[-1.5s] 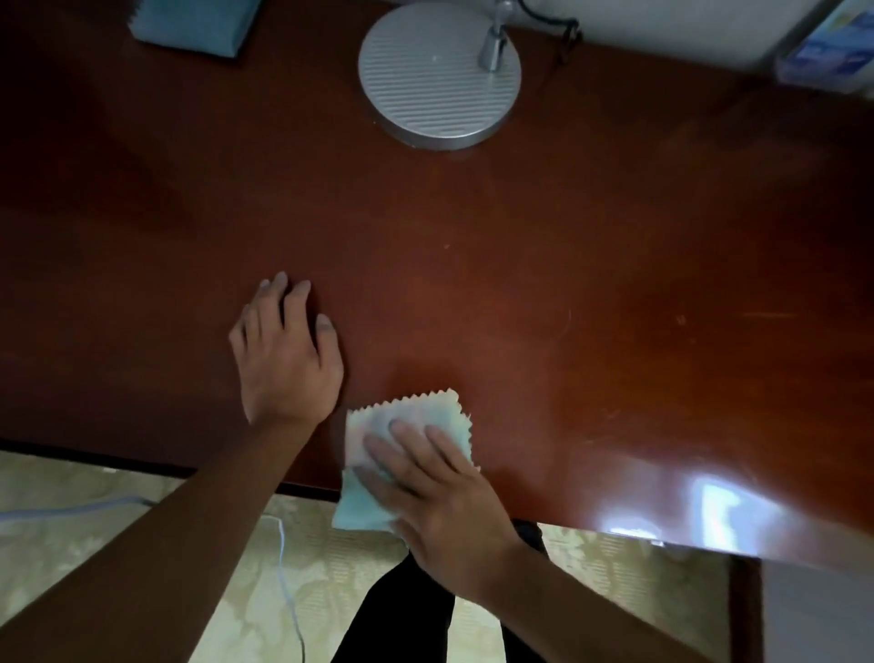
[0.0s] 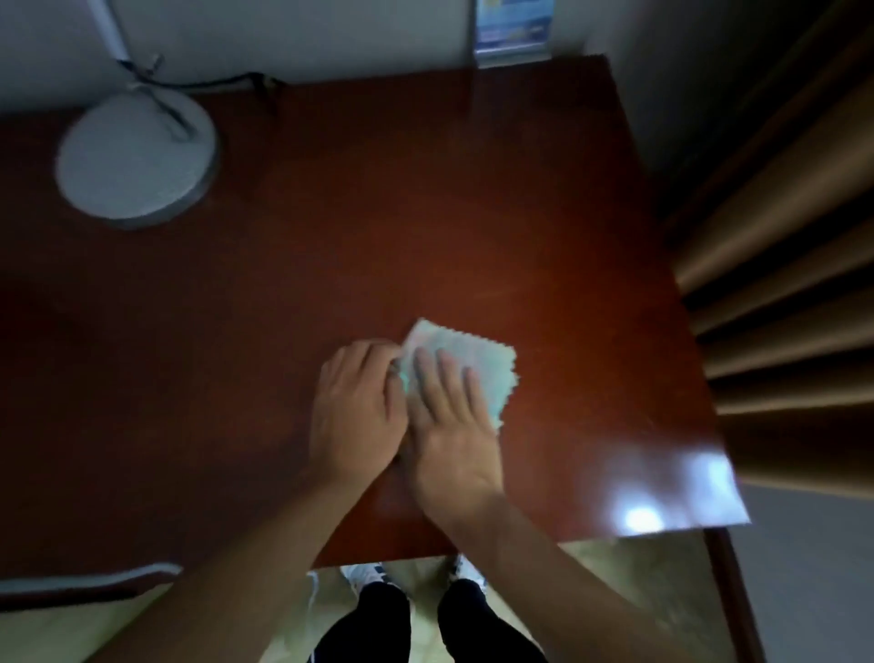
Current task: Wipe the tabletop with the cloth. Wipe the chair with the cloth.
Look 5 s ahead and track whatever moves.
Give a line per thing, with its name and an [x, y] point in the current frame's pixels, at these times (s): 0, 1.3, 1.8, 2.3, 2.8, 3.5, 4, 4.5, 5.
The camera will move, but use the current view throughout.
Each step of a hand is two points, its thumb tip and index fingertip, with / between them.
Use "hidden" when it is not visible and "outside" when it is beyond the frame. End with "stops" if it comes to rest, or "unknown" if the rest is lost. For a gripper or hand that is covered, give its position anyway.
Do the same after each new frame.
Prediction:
pale green and pink cloth: [456, 383] [553, 415] [143, 486] outside [10, 292] outside [3, 188] stops
left hand: [388, 376]/[399, 364] [524, 428]/[536, 396] [66, 521]/[83, 472] outside outside outside outside outside unknown

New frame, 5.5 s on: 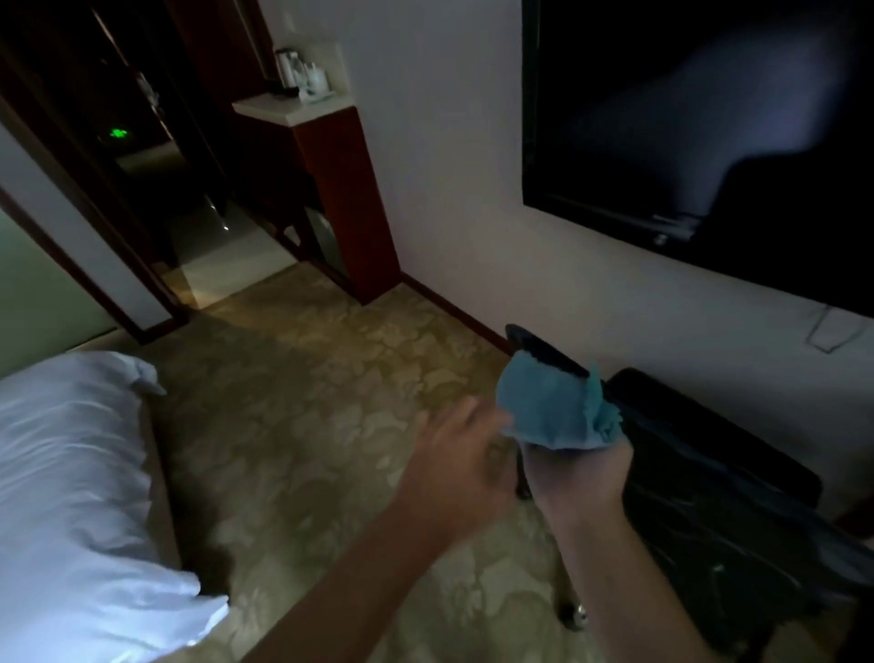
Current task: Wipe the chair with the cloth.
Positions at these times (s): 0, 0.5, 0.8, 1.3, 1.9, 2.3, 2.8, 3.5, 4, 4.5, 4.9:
teal blue cloth: [556, 406] [535, 318] [530, 342] [603, 394] outside outside [860, 582] outside outside [791, 497] [703, 491]
left hand: [509, 460]/[514, 421] [477, 332]/[480, 307] [461, 328]/[471, 320] [563, 332]/[570, 319] [653, 407]/[644, 396] [630, 393]/[629, 385] [663, 444]/[683, 438] [735, 506]/[787, 495] [737, 518]/[781, 507] [683, 453]/[697, 426] [672, 447]/[686, 428]
right hand: [579, 396]/[557, 370] [518, 327]/[536, 297] [501, 339]/[527, 330] [558, 384]/[584, 358] outside [859, 577]/outside [768, 532]/[810, 547] [812, 526]/[864, 542] [836, 557]/outside [732, 505]/[751, 482] [668, 508]/[667, 479]

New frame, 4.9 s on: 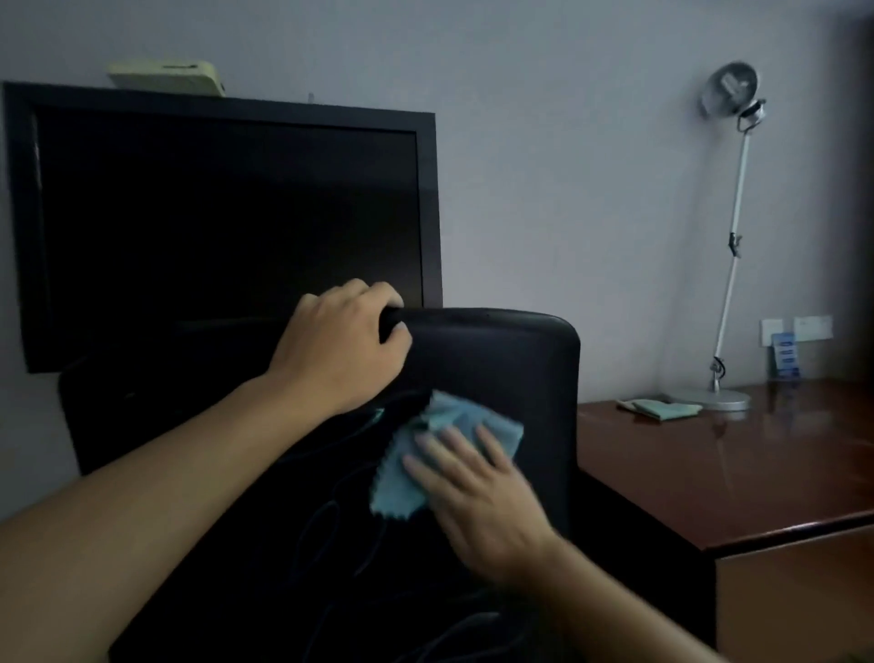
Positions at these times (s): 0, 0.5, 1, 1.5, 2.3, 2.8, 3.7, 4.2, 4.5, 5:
teal blue cloth: [442, 452] [387, 455] [342, 450] [349, 520] [278, 444] [198, 441] [127, 462] [138, 509] outside outside
left hand: [403, 318]/[399, 302] [338, 346]/[338, 306] [308, 339]/[313, 303] [246, 346]/[243, 315] [137, 325]/[155, 301] [55, 313]/[127, 316] [2, 380]/[79, 388] [48, 556]/[137, 548] [56, 553]/[137, 544] [57, 623]/[142, 602]
right hand: [435, 494]/[412, 445] [383, 496]/[352, 448] [336, 488]/[302, 443] [355, 551]/[311, 516] [278, 492]/[240, 441] [194, 496]/[158, 441] [109, 527]/[79, 474] [130, 571]/[96, 521] outside outside

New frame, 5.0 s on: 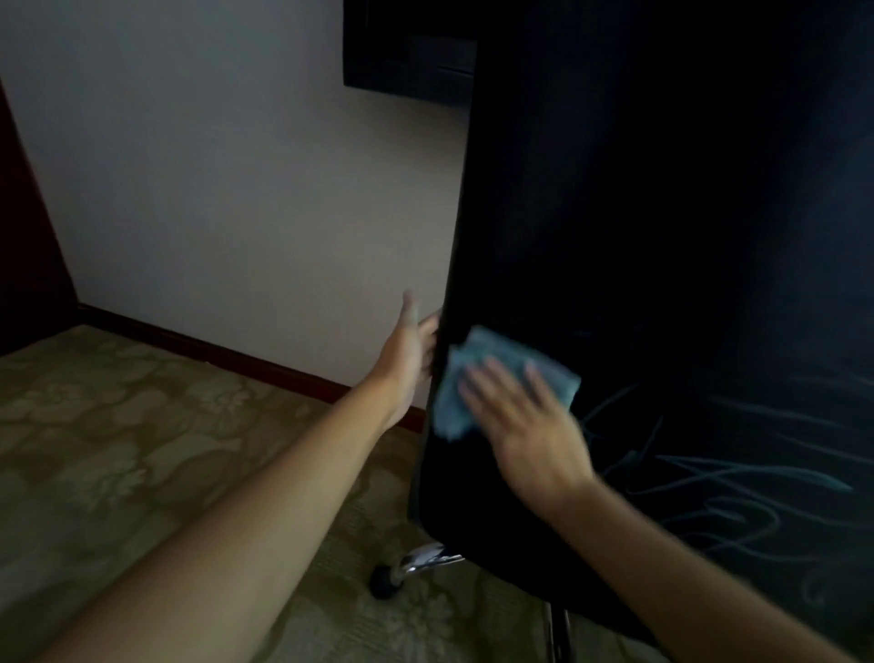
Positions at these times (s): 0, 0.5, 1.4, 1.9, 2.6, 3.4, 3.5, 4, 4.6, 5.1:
teal blue cloth: [501, 384] [503, 361] [434, 402] [422, 476] [474, 445] [663, 77] [631, 159] [673, 247] [691, 249] [864, 289]
left hand: [410, 295]/[453, 310] [402, 330]/[442, 344] [363, 429]/[411, 455] [356, 440]/[404, 461] [396, 312]/[432, 329] [531, 226]/[546, 185] [569, 232]/[587, 194] [614, 236]/[640, 232] [638, 333]/[656, 304] [814, 286]/[853, 248]
right hand: [496, 424]/[469, 373] [496, 402]/[468, 351] [423, 443]/[409, 397] [410, 528]/[396, 475] [462, 487]/[441, 434] [624, 156]/[638, 63] [582, 245]/[585, 174] [610, 288]/[613, 236] [661, 320]/[661, 252] [789, 366]/[803, 284]

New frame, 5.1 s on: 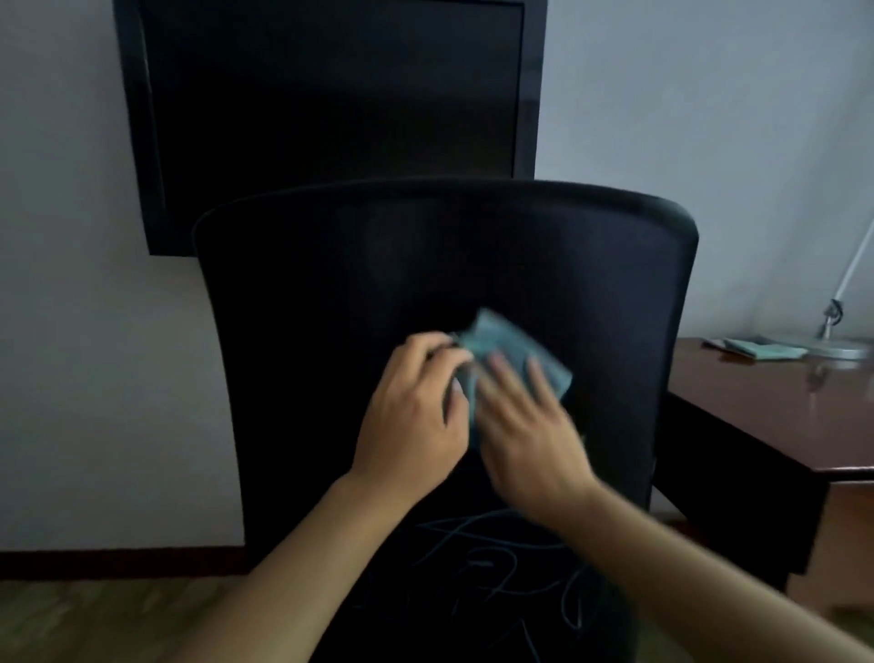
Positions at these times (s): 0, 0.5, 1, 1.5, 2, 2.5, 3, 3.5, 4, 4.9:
teal blue cloth: [503, 372] [562, 377] [605, 364] [576, 356] [522, 405] [588, 420] [587, 488] [551, 471] [605, 429] [596, 618]
left hand: [452, 385]/[463, 357] [534, 373]/[546, 378] [564, 397]/[578, 390] [518, 379]/[540, 365] [470, 447]/[487, 420] [548, 464]/[558, 447] [591, 502]/[590, 514] [515, 492]/[526, 490] [559, 466]/[580, 460] [538, 646]/[549, 640]
right hand: [485, 432]/[469, 377] [532, 434]/[527, 385] [578, 419]/[573, 376] [551, 390]/[538, 352] [504, 438]/[486, 402] [567, 453]/[561, 415] [554, 530]/[571, 491] [505, 500]/[519, 466] [576, 467]/[576, 430] [602, 640]/[581, 595]

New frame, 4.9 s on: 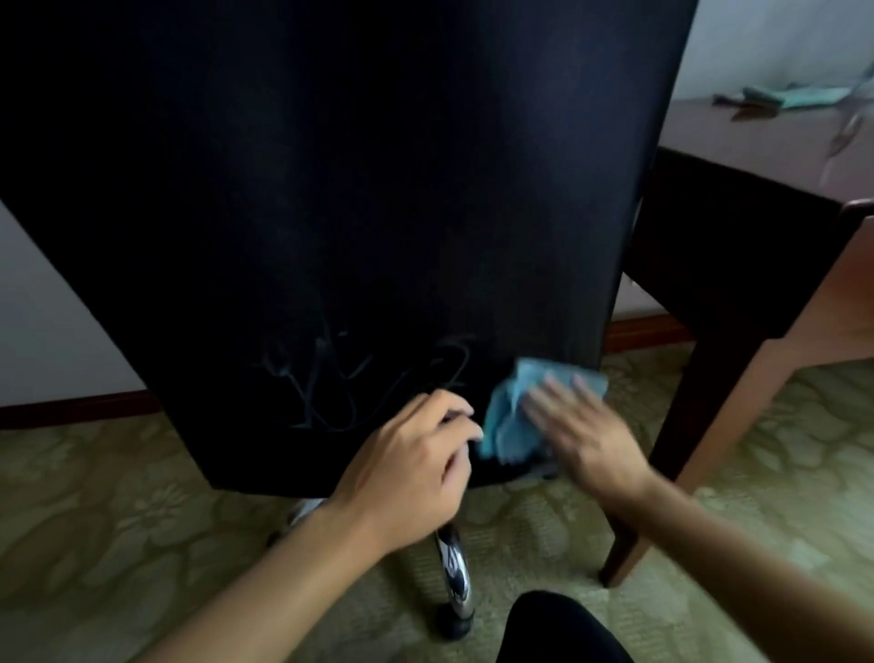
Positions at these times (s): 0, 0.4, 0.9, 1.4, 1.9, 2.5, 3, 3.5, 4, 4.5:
teal blue cloth: [539, 407] [497, 443] [448, 410] [383, 301] [311, 255] [258, 302] [235, 338] [405, 398] [473, 441] [545, 439]
left hand: [464, 441]/[478, 434] [443, 412]/[458, 405] [380, 403]/[397, 370] [303, 385]/[320, 362] [245, 419]/[261, 404] [187, 438]/[206, 430] [182, 471]/[201, 467] [302, 485]/[317, 490] [407, 498]/[421, 487] [467, 528]/[481, 510]
right hand: [545, 426]/[525, 389] [510, 451]/[475, 429] [455, 423]/[425, 397] [384, 332]/[355, 295] [319, 291]/[288, 246] [274, 329]/[235, 294] [244, 364]/[203, 324] [416, 405]/[377, 388] [487, 449]/[451, 430] [544, 459]/[559, 422]

